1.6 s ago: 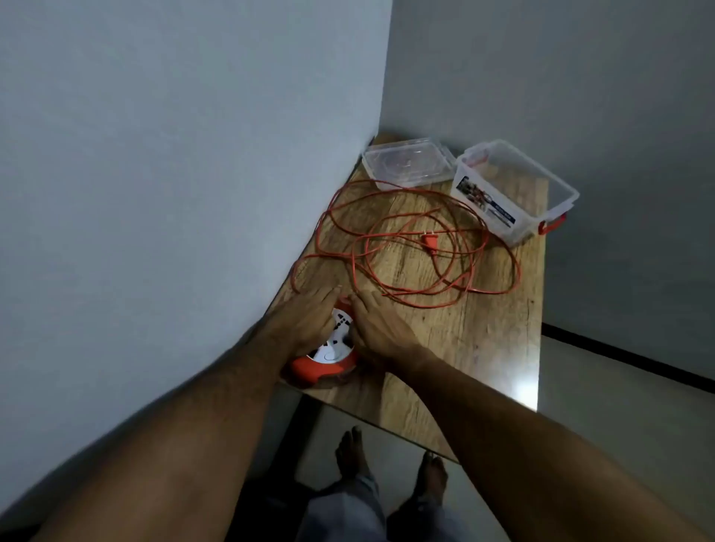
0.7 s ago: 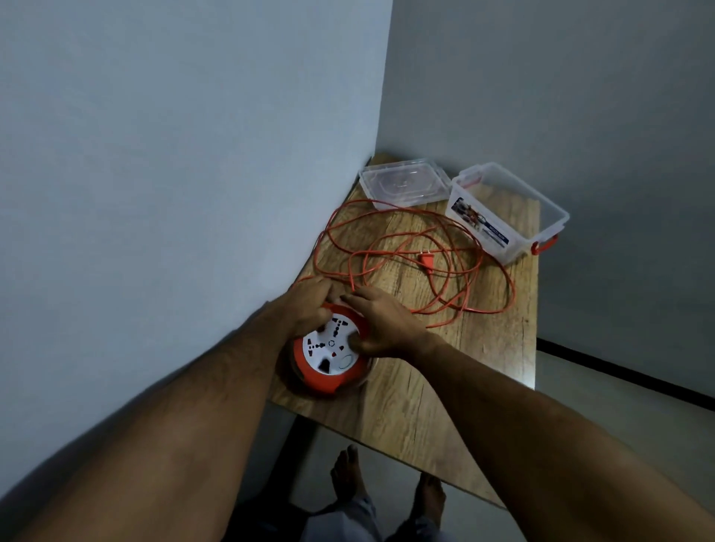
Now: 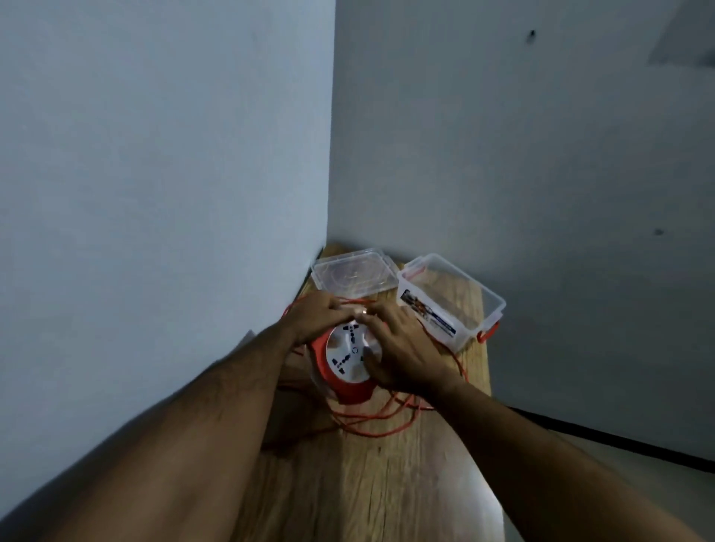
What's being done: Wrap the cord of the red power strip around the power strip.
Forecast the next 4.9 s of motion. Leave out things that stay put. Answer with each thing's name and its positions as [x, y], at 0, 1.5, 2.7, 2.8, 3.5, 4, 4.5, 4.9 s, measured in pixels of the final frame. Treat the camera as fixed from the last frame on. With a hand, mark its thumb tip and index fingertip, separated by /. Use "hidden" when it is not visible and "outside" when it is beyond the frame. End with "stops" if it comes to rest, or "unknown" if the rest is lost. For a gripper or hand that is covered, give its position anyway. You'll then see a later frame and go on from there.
red and white round power strip reel with cord: [351, 356] [404, 334] [386, 315] [386, 316] [378, 319] [376, 314] [379, 321] [382, 309]
left hand: [364, 307]/[347, 327] [406, 290]/[389, 311] [387, 274]/[378, 289] [389, 275]/[379, 288] [381, 275]/[368, 296] [375, 273]/[362, 295] [384, 280]/[366, 299] [378, 269]/[366, 284]
right hand: [362, 350]/[358, 314] [388, 351]/[404, 311] [375, 301]/[411, 292] [383, 292]/[416, 297] [360, 325]/[387, 296] [375, 315]/[380, 297] [366, 350]/[378, 302] [388, 297]/[405, 312]

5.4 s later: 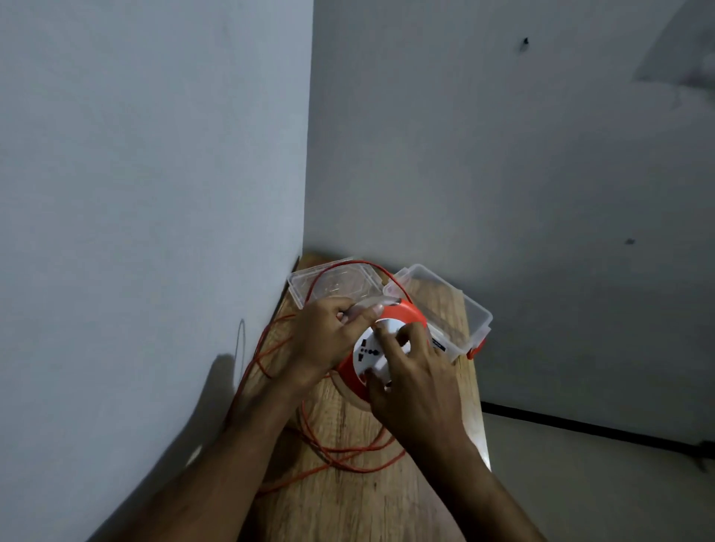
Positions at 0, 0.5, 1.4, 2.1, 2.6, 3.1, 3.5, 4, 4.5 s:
red and white round power strip reel with cord: [381, 352] [383, 349] [380, 348] [378, 354] [374, 356] [371, 359] [377, 369] [370, 358] [374, 368]
left hand: [378, 303]/[363, 325] [377, 304]/[362, 321] [380, 307]/[365, 310] [374, 303]/[363, 322] [374, 304]/[351, 332] [367, 304]/[359, 322] [378, 314]/[367, 336] [363, 303]/[350, 331] [372, 312]/[356, 334]
right hand: [364, 379]/[383, 327] [395, 329]/[397, 337] [369, 342]/[399, 336] [374, 402]/[375, 347] [369, 395]/[361, 341] [377, 377]/[377, 340] [368, 399]/[373, 345] [365, 376]/[369, 349] [372, 403]/[368, 348]

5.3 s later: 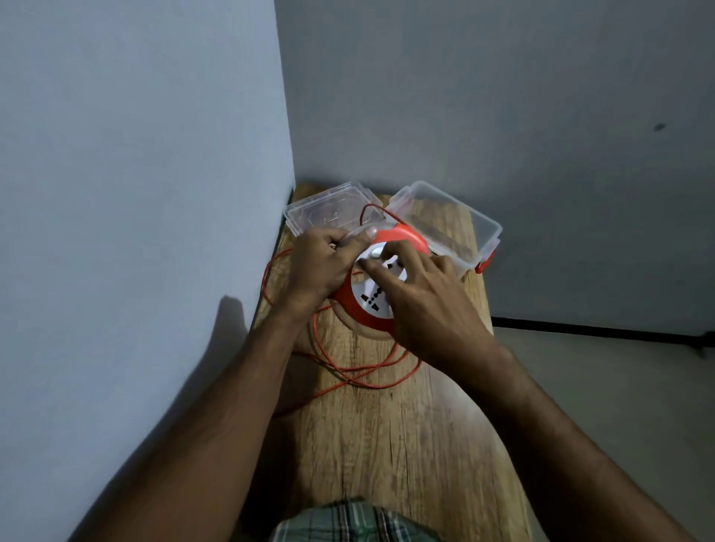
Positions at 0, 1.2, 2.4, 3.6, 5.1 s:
red and white round power strip reel with cord: [380, 280] [381, 277] [381, 276] [378, 272] [356, 255]
left hand: [369, 225]/[362, 252] [374, 221]/[367, 238] [375, 221]/[370, 240] [369, 218]/[362, 236] [336, 203]/[334, 221]
right hand: [383, 320]/[369, 257] [391, 323]/[372, 260] [381, 313]/[372, 259] [378, 305]/[368, 256] [358, 263]/[368, 235]

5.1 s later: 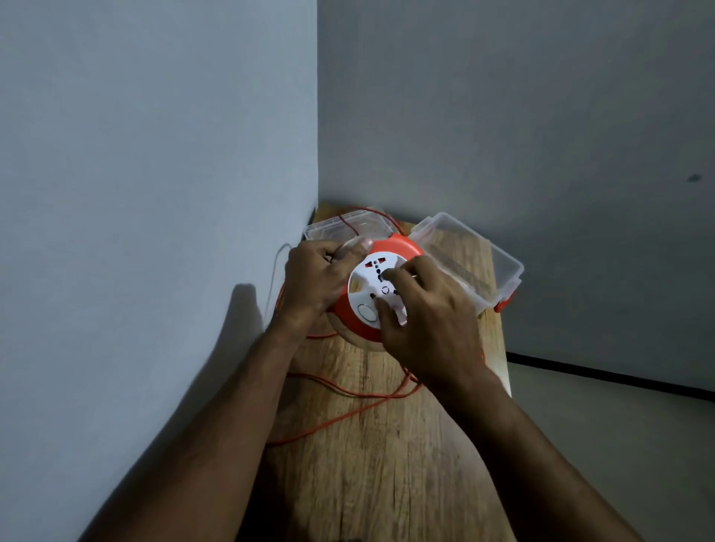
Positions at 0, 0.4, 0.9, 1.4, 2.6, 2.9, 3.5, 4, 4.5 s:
red and white round power strip reel with cord: [378, 291] [381, 301] [383, 297] [383, 301] [382, 298] [387, 296] [387, 303] [386, 292] [385, 299]
left hand: [362, 236]/[357, 252] [372, 244]/[365, 261] [373, 240]/[363, 258] [379, 244]/[366, 267] [373, 244]/[366, 260] [376, 242]/[370, 256] [382, 246]/[374, 263] [373, 238]/[367, 254] [378, 242]/[368, 262]
right hand: [379, 300]/[392, 272] [382, 344]/[366, 281] [369, 283]/[404, 271] [379, 346]/[372, 283] [366, 319]/[383, 270] [370, 290]/[401, 270] [382, 339]/[376, 283] [376, 290]/[404, 267] [384, 340]/[374, 284]

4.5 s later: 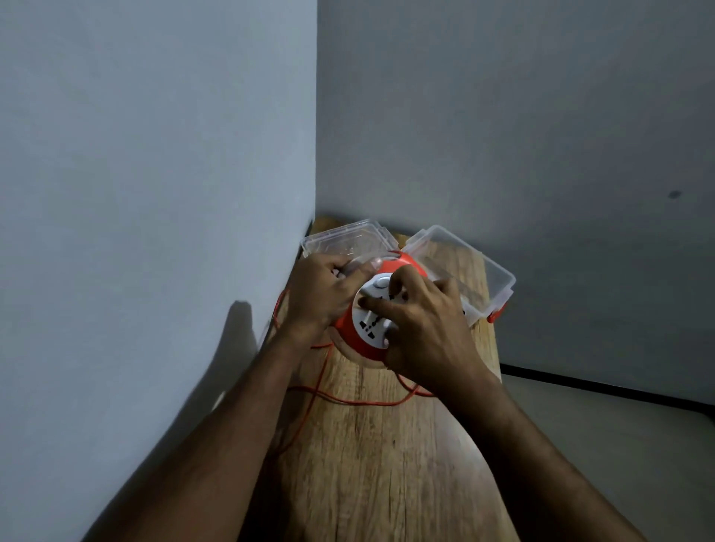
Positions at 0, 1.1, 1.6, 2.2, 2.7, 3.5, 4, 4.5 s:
red and white round power strip reel with cord: [380, 308] [377, 304] [373, 296] [376, 304] [373, 298] [377, 298] [381, 306] [376, 300]
left hand: [373, 254]/[363, 272] [370, 252]/[363, 269] [357, 242]/[350, 262] [369, 251]/[359, 265] [360, 242]/[354, 258] [362, 245]/[355, 258] [371, 253]/[365, 268] [363, 246]/[355, 260]
right hand: [379, 349]/[369, 294] [365, 330]/[378, 279] [383, 331]/[370, 284] [363, 333]/[373, 282] [377, 340]/[367, 289] [373, 306]/[393, 280] [377, 354]/[371, 295] [371, 311]/[392, 278]

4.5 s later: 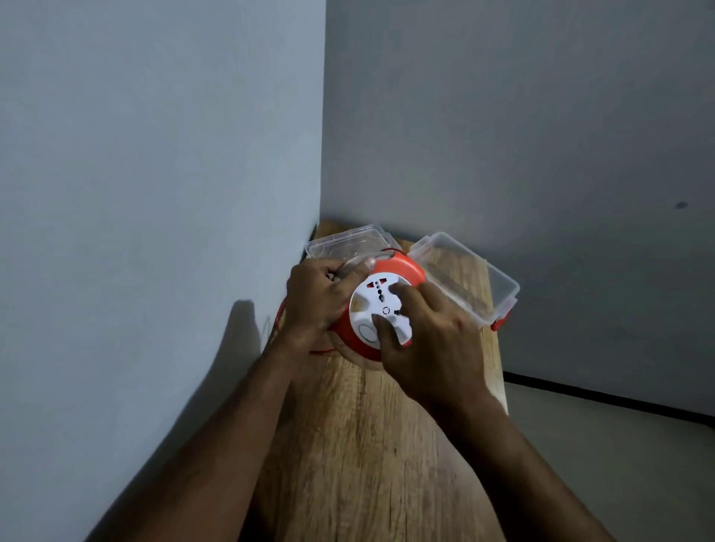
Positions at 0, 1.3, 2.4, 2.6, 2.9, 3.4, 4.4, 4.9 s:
right hand: [375, 321]/[396, 288] [385, 363]/[360, 301] [401, 359]/[363, 303] [383, 363]/[363, 306] [354, 321]/[386, 282] [387, 365]/[360, 313] [386, 364]/[361, 311] [361, 314]/[389, 280]

